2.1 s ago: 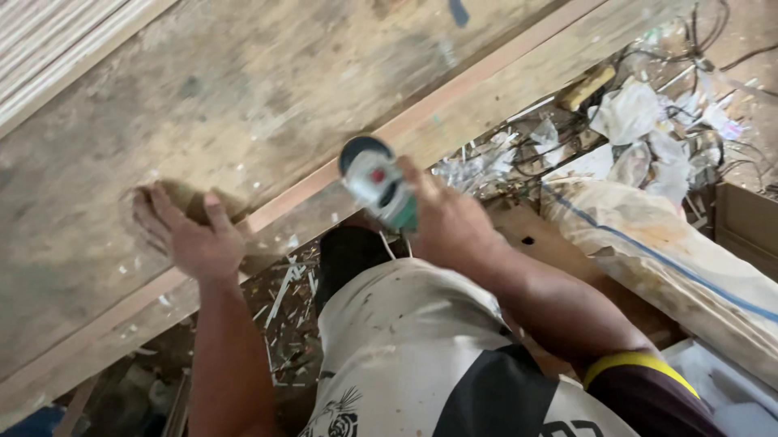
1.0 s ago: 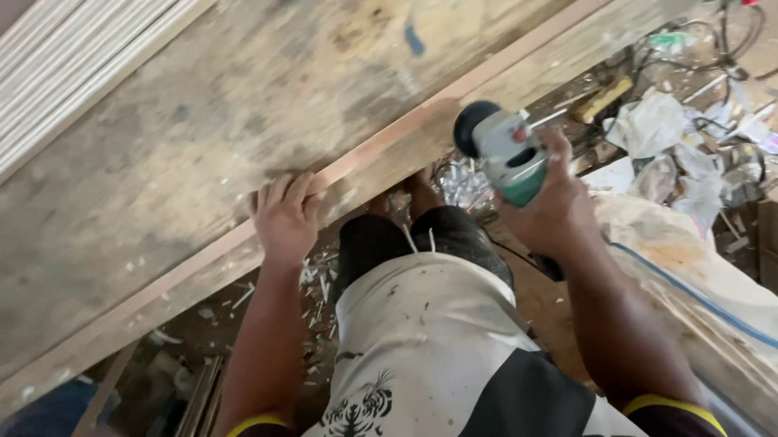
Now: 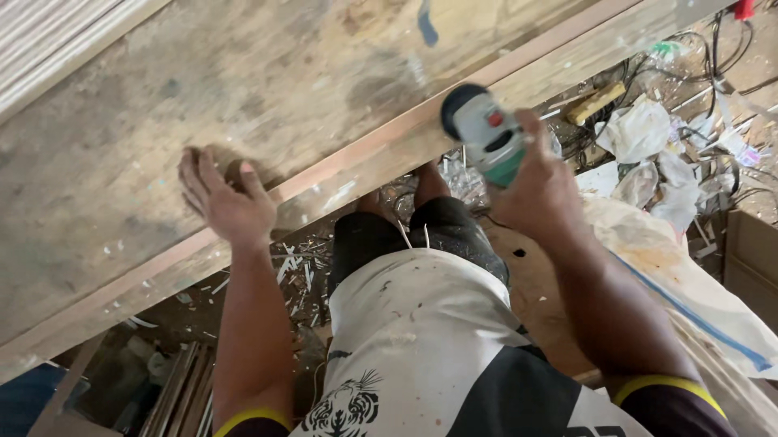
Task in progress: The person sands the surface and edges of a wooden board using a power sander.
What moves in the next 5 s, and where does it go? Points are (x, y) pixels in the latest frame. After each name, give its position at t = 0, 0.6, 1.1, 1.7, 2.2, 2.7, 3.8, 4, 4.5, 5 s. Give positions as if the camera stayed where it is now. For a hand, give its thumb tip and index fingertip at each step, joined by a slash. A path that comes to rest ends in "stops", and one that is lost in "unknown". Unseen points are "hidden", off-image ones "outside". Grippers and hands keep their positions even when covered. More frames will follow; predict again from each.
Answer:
green and silver power sander: (489, 136) (625, 64) (382, 181) (417, 165) (449, 151) (480, 137) (456, 144) (555, 105) (569, 128) (398, 189)
long thin wooden strip: (316, 174) (313, 174) (290, 185) (312, 174) (314, 173) (327, 166) (333, 165) (332, 166) (332, 162) (295, 182)
left hand: (247, 162)/(206, 149) (240, 161)/(202, 149) (226, 171)/(200, 148) (232, 168)/(200, 150) (241, 162)/(198, 149) (234, 166)/(194, 152) (237, 164)/(197, 149) (238, 165)/(195, 150) (338, 175)/(320, 154) (249, 182)/(227, 171)
right hand: (489, 185)/(516, 116) (594, 111)/(656, 52) (393, 224)/(411, 152) (427, 211)/(439, 141) (442, 196)/(471, 135) (482, 179)/(508, 118) (480, 195)/(485, 123) (544, 147)/(581, 88) (544, 169)/(606, 114) (411, 234)/(421, 173)

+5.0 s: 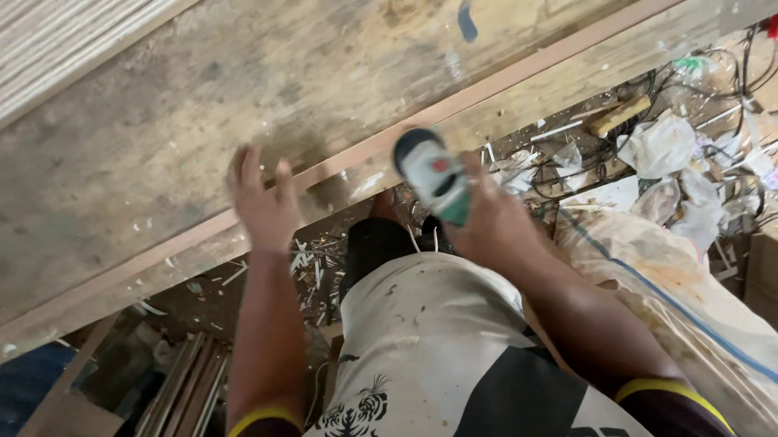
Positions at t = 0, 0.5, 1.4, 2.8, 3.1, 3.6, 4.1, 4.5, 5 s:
green and silver power sander: (434, 177) (439, 155) (758, 32) (469, 145) (602, 92) (546, 103) (417, 173) (565, 111) (448, 160)
long thin wooden strip: (328, 168) (352, 154) (392, 142) (375, 144) (385, 141) (382, 141) (369, 147) (385, 139) (378, 142)
left hand: (284, 164)/(264, 151) (292, 130)/(249, 117) (299, 129)/(256, 117) (280, 142)/(251, 122) (286, 138)/(250, 123) (284, 134)/(248, 122) (283, 135)/(248, 122) (284, 135)/(249, 121) (278, 132)/(246, 120)
right hand: (445, 224)/(459, 162) (459, 206)/(465, 138) (712, 87)/outside (483, 193)/(494, 122) (582, 139)/(636, 73) (532, 149)/(579, 87) (447, 210)/(440, 143) (557, 160)/(603, 89) (480, 200)/(475, 133)

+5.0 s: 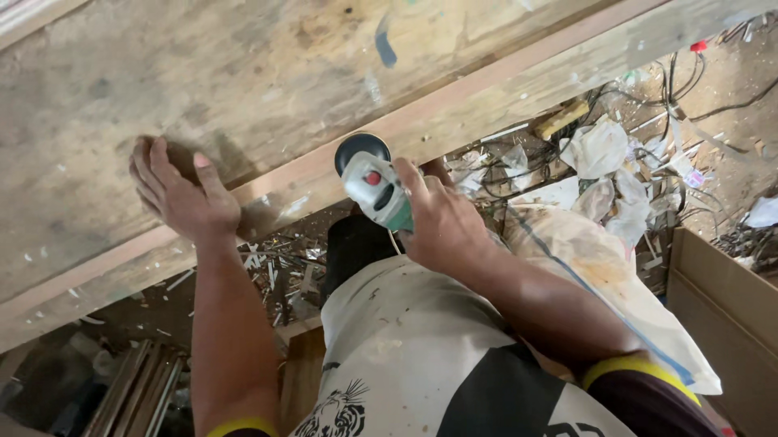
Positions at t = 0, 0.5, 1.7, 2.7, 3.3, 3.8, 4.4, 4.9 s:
green and silver power sander: (376, 187) (608, 99) (487, 152) (760, 45) (455, 162) (596, 111) (549, 148) (378, 205)
long thin wooden strip: (310, 161) (342, 149) (370, 148) (386, 145) (364, 154) (379, 149) (333, 175) (298, 189)
left hand: (194, 155)/(158, 138) (225, 141)/(211, 129) (346, 121)/(300, 92) (355, 122)/(296, 95) (330, 130)/(302, 100) (358, 136)/(313, 105) (333, 189)/(318, 172) (259, 168)/(224, 147)
right hand: (409, 227)/(401, 161) (581, 140)/(636, 91) (495, 205)/(516, 129) (708, 91)/outside (471, 213)/(482, 145) (580, 160)/(625, 95) (533, 191)/(573, 130) (406, 247)/(398, 178)

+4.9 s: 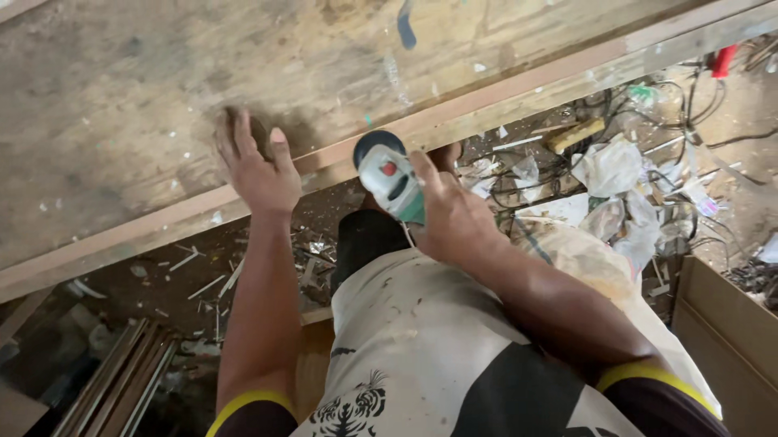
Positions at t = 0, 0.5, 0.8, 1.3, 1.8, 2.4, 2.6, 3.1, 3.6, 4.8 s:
green and silver power sander: (391, 180) (525, 132) (625, 104) (443, 154) (501, 143) (693, 110) (608, 135) (500, 143) (672, 93) (584, 119)
long thin wooden strip: (314, 160) (327, 156) (329, 157) (319, 160) (322, 162) (341, 159) (282, 181) (277, 175) (304, 168) (286, 177)
left hand: (278, 134)/(246, 110) (284, 130)/(239, 109) (281, 129)/(239, 109) (281, 130)/(238, 110) (283, 132)/(237, 110) (418, 140)/(404, 120) (361, 162)/(347, 139) (404, 83)/(365, 51) stops
right hand: (415, 225)/(414, 154) (525, 184)/(553, 117) (597, 151)/(659, 93) (455, 202)/(466, 134) (506, 189)/(528, 118) (647, 151)/(727, 101) (582, 177)/(634, 120) (509, 194)/(526, 124) (648, 141)/(706, 78) (574, 168)/(609, 98)

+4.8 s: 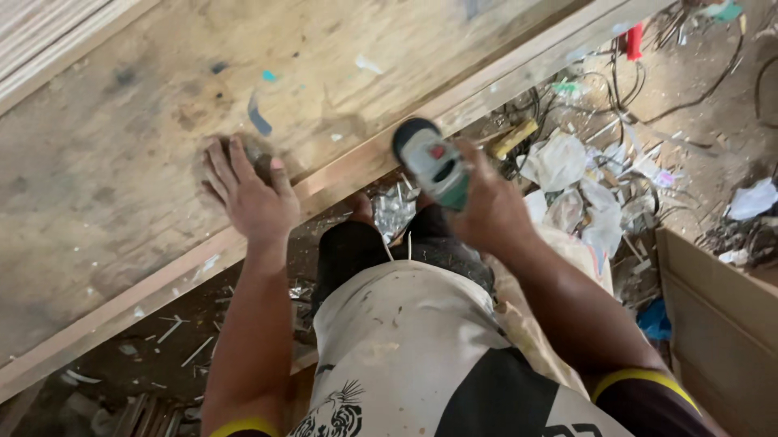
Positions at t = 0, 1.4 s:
long thin wooden strip: (176, 268) (200, 250)

